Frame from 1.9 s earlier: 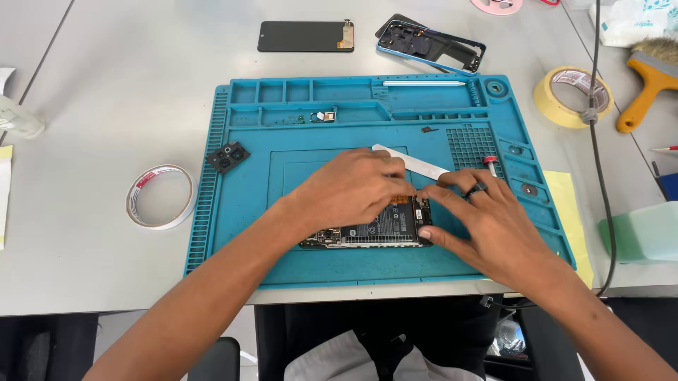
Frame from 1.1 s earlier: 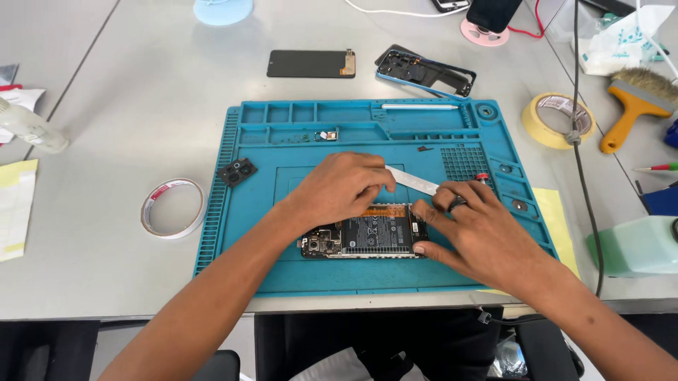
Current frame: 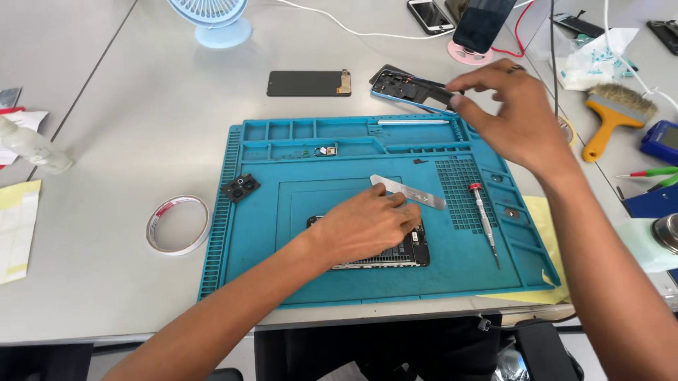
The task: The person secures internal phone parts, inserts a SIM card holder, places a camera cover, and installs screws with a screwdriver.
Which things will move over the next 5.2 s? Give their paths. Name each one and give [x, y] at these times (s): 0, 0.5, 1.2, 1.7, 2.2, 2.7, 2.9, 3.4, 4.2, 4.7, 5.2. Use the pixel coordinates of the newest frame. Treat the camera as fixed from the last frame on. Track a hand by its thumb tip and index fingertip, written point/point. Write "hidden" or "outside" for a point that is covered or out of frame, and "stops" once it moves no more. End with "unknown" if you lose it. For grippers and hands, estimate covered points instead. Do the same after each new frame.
opened smartphone body with battery: [371, 252] [371, 252] [371, 252] [371, 252] [371, 252] [371, 252] [371, 252] [369, 241] [383, 226] [399, 271] [392, 275]
blue phone mid-frame: [415, 91] [413, 89] [403, 205] [365, 241] [367, 241] [370, 242] [368, 242] [368, 240] [380, 224] [393, 273] [385, 275]
left hand: [401, 224]/[404, 218] [385, 219]/[413, 216] [363, 235]/[382, 150] [332, 272]/[341, 207] [322, 277]/[328, 223] [313, 273]/[332, 213] [317, 275]/[328, 212] [316, 275]/[327, 215] [341, 278]/[337, 213] [382, 293]/[394, 255] [360, 283]/[378, 263]
right hand: [460, 99]/[451, 84] [425, 110]/[439, 67] [451, 177]/[445, 215] [415, 252]/[412, 203] [416, 271]/[401, 216] [416, 277]/[404, 213] [417, 276]/[403, 211] [419, 275]/[404, 214] [437, 240]/[434, 235] [419, 281]/[412, 249] [404, 295]/[398, 259]

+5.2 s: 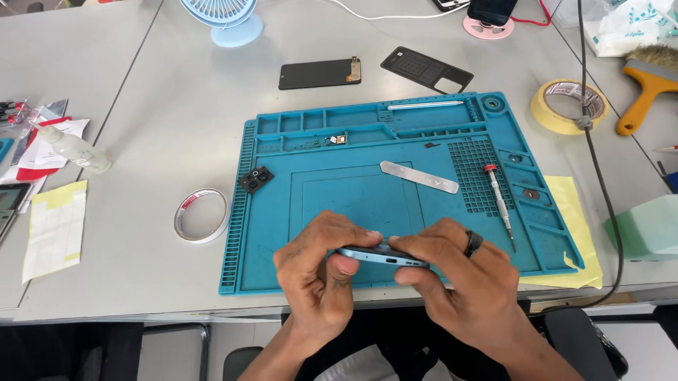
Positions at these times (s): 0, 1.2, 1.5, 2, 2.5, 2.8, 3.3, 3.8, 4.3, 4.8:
opened smartphone body with battery: [381, 254] [407, 218] [412, 216] [409, 216] [462, 236] [461, 236] [454, 224] [439, 219] [404, 241] [391, 244]
blue phone mid-frame: [381, 256] [407, 214] [412, 212] [413, 214] [463, 236] [462, 234] [457, 221] [439, 217] [404, 240] [391, 242]
left hand: [347, 261]/[372, 243] [333, 225]/[360, 217] [341, 229]/[358, 220] [375, 178]/[397, 176] [439, 232]/[454, 213] [426, 220]/[443, 215] [416, 227]/[432, 220] [362, 234]/[390, 217] [332, 249]/[357, 235] [327, 235]/[339, 229]
right hand: [401, 275]/[396, 241] [469, 212]/[457, 210] [469, 216]/[474, 219] [413, 241]/[422, 222] [497, 242]/[487, 225] [491, 242]/[484, 227] [506, 216]/[501, 206] [499, 217]/[503, 204] [447, 246]/[439, 232] [447, 301]/[455, 293]

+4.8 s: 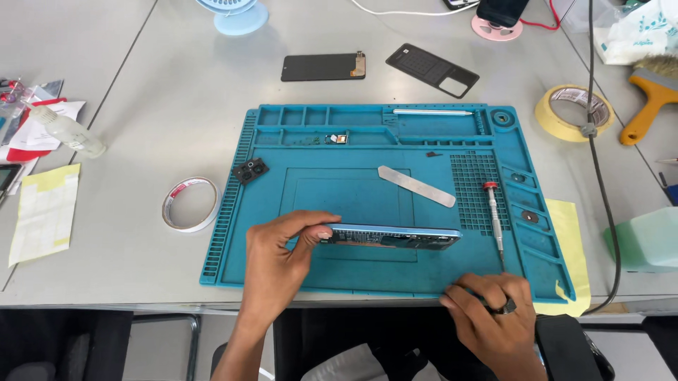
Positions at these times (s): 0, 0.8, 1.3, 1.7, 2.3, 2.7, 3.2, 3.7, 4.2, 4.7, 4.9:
opened smartphone body with battery: [390, 238] [387, 240] [385, 242] [385, 241] [395, 307] [391, 315] [392, 317] [391, 320] [391, 307] [397, 315] [397, 317]
blue phone mid-frame: [390, 235] [387, 244] [385, 245] [385, 236] [395, 307] [391, 315] [392, 317] [391, 320] [391, 307] [397, 315] [397, 317]
left hand: [326, 225]/[338, 220] [326, 249]/[341, 235] [319, 249]/[340, 237] [315, 251]/[333, 237] [367, 299]/[394, 271] [376, 295]/[380, 307] [378, 295]/[396, 284] [380, 299]/[383, 306] [366, 281]/[376, 291] [374, 299]/[399, 296] [374, 303]/[383, 314]
right hand: [443, 298]/[451, 289] [453, 245]/[446, 227] [450, 240]/[442, 231] [449, 226]/[442, 216] [396, 239]/[395, 247] [364, 255]/[378, 273] [361, 262]/[370, 277] [360, 267]/[369, 282] [398, 237]/[384, 229] [419, 241]/[398, 253] [420, 243]/[400, 254]

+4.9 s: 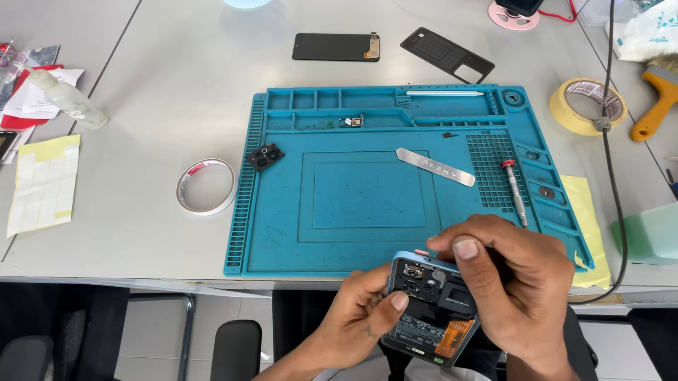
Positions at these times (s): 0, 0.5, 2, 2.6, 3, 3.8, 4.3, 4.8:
opened smartphone body with battery: [431, 309] [434, 307] [428, 303] [419, 270] [405, 260] [348, 243] [360, 231] [369, 247]
blue phone mid-frame: [431, 309] [434, 307] [428, 303] [419, 270] [405, 260] [348, 243] [360, 231] [369, 247]
left hand: [405, 294]/[410, 305] [411, 307]/[440, 266] [406, 306]/[430, 287] [405, 271]/[433, 246] [381, 253]/[405, 240] [358, 264]/[296, 180] [340, 236]/[319, 209] [339, 259]/[336, 244]
right hand: [463, 236]/[436, 247] [476, 225]/[456, 227] [480, 221]/[456, 224] [463, 164]/[437, 170] [408, 231]/[408, 184] [369, 309]/[361, 240] [411, 244]/[395, 225] [417, 228]/[402, 219]

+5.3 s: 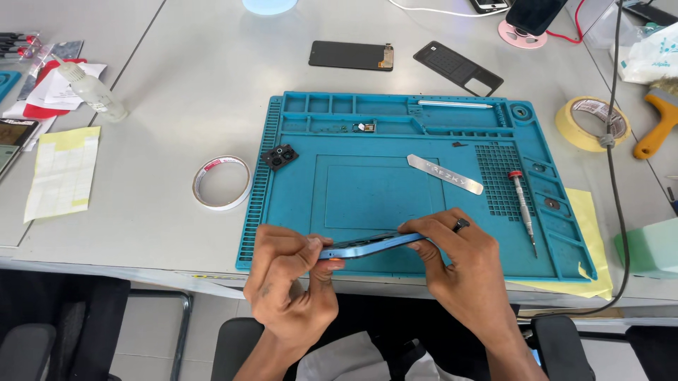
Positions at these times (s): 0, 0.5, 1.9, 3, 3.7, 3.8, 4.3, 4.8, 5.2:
opened smartphone body with battery: [373, 246] [372, 242] [309, 240] [351, 224] [352, 233] stops
blue phone mid-frame: [373, 246] [372, 242] [309, 237] [351, 224] [352, 233] stops
SIM card tray: [364, 127] [364, 127] [364, 127] [364, 127] [334, 203] [334, 205] [342, 213] stops
left hand: [327, 244]/[322, 254] [328, 241]/[321, 249] [241, 245]/[251, 227] [332, 252]/[360, 242] [339, 215]/[332, 197] [337, 214]/[330, 196] [342, 213]/[333, 196] [349, 222]/[338, 205] [348, 220]/[337, 207]
right hand: [415, 240]/[400, 230] [412, 234]/[400, 229] [385, 131]/[382, 131] [364, 127]/[364, 131] [341, 202]/[341, 207] [340, 204]/[338, 206] [357, 211]/[342, 211] [361, 214]/[346, 221] [361, 212]/[348, 217]

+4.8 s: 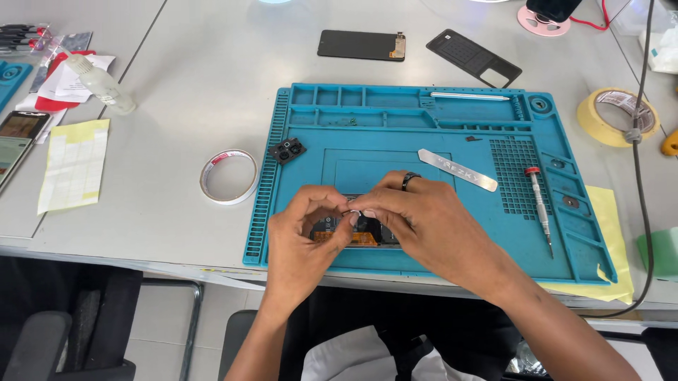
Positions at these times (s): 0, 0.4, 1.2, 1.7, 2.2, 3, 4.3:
opened smartphone body with battery: [360, 230] [360, 230] [366, 222] [378, 179] [378, 176] [371, 173] [398, 203]
blue phone mid-frame: [360, 230] [360, 230] [366, 222] [379, 172] [378, 164] [374, 156] [398, 203]
SIM card tray: [356, 210] [354, 210] [407, 190] [422, 169] [414, 160] [409, 150] hidden
left hand: [357, 218]/[345, 201] [356, 216]/[344, 203] [379, 256]/[367, 198] [381, 189]/[345, 179] [379, 179]/[343, 169] [377, 169]/[341, 162] [415, 229]/[394, 161]
right hand: [370, 211]/[354, 218] [370, 209]/[356, 213] [412, 190]/[404, 189] [437, 165]/[424, 163] [432, 155]/[421, 152] [413, 151]/[406, 146] [433, 214]/[435, 211]

